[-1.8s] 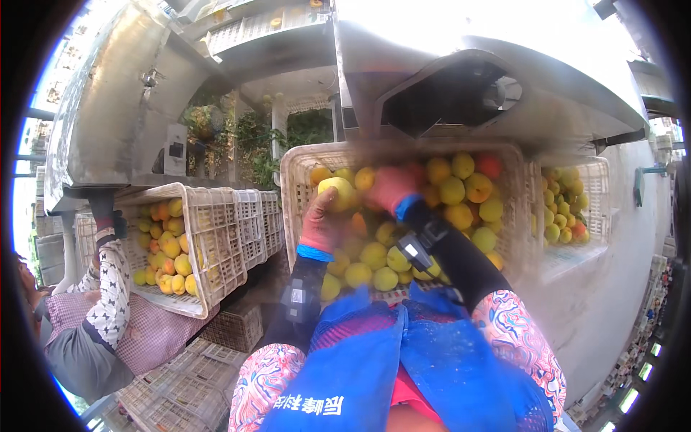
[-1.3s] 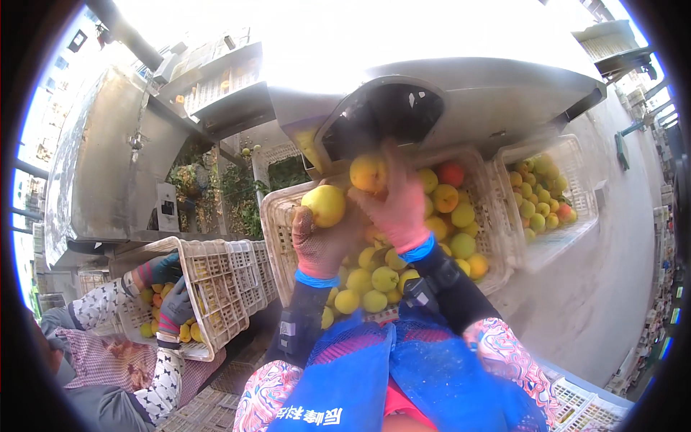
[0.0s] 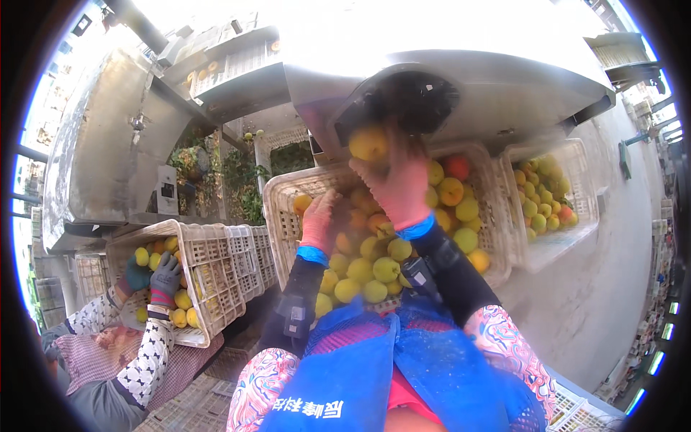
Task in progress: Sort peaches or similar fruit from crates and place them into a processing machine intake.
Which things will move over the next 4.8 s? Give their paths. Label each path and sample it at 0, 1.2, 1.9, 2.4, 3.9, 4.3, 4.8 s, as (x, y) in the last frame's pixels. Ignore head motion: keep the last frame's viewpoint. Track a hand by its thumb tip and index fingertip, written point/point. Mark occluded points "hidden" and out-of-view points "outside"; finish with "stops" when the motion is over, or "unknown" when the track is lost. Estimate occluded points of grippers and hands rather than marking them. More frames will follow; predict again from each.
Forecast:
orange peach: hidden (354, 249) (355, 191) (369, 163) hidden hidden hidden
pale yellow peach: hidden hidden hidden hidden hidden (355, 243) (351, 268)
left hand: (341, 204)/(342, 195) (350, 220)/(365, 213) (327, 189)/(350, 169) (360, 207)/(364, 199) (372, 252)/(376, 239) (353, 252)/(363, 219) (351, 250)/(358, 241)
right hand: (357, 160)/(388, 116) (361, 243)/(376, 199) (366, 130)/(381, 102) (357, 177)/(381, 134) (372, 115)/(375, 94) (378, 228)/(368, 216) (367, 242)/(364, 207)

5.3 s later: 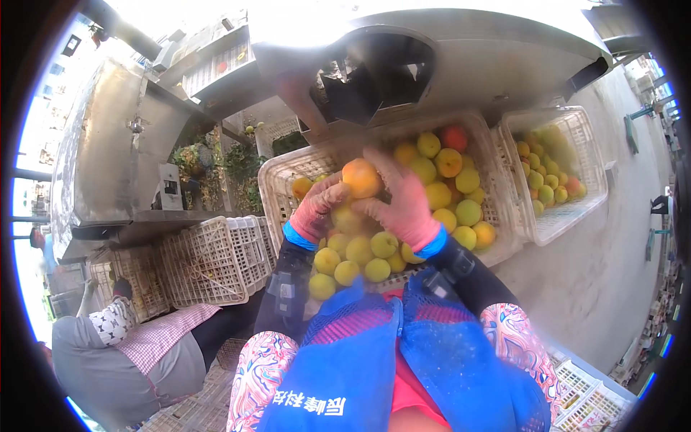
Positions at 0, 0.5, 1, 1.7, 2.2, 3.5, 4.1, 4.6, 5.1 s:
pale yellow peach: (348, 218) (338, 203) (339, 183) (330, 172) (367, 155) hidden hidden hidden hidden
orange peach: (361, 178) (338, 156) (343, 84) (327, 80) (327, 80) hidden hidden hidden hidden
pale yellow peach: hidden hidden hidden hidden hidden (343, 199) (350, 156) hidden hidden
left hand: (338, 184)/(361, 175) (333, 166)/(344, 156) (316, 159)/(333, 150) (305, 155)/(332, 143) (315, 162)/(352, 158) (315, 179)/(340, 171) (324, 157)/(348, 147) (361, 229)/(363, 207) (353, 226)/(352, 213)
right hand: (359, 203)/(371, 149) (355, 192)/(351, 132) (339, 116)/(367, 83) (324, 193)/(335, 134) (354, 186)/(371, 129) (348, 103)/(354, 82) (341, 182)/(358, 123) (366, 100)/(362, 89) (394, 196)/(387, 166)

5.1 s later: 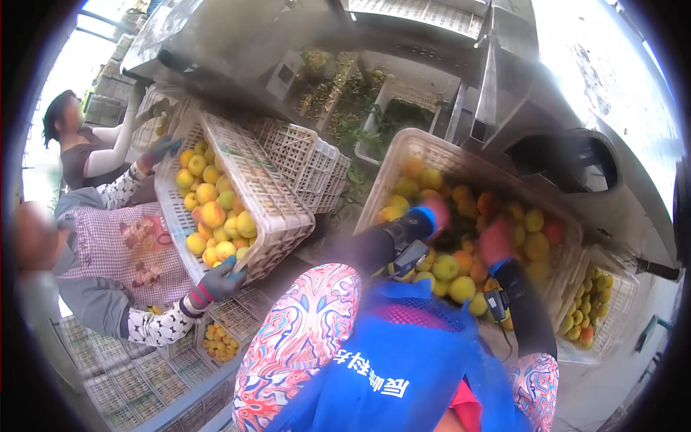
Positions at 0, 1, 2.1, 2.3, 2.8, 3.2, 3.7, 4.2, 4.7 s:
orange peach: hidden (438, 245) (458, 175) (472, 188) (500, 169) hidden hidden hidden hidden
yellow-green peach: hidden hidden hidden hidden hidden (464, 216) (459, 209) (471, 210) (502, 176)
yellow-orange peach: hidden hidden hidden hidden hidden hidden (425, 204) (434, 229) (465, 213)
left hand: (427, 229)/(433, 218) (448, 205)/(466, 223) (445, 155)/(470, 161) (458, 167)/(482, 171) (451, 181)/(450, 177) (434, 221)/(446, 189) (431, 192)/(437, 195) (451, 184)/(464, 196) (473, 164)/(496, 182)
right hand: (476, 232)/(489, 206) (457, 234)/(476, 207) (477, 174)/(502, 148) (456, 209)/(487, 174) (483, 172)/(518, 155) (468, 196)/(476, 180) (450, 224)/(462, 194) (474, 219)/(485, 192) (480, 186)/(521, 163)

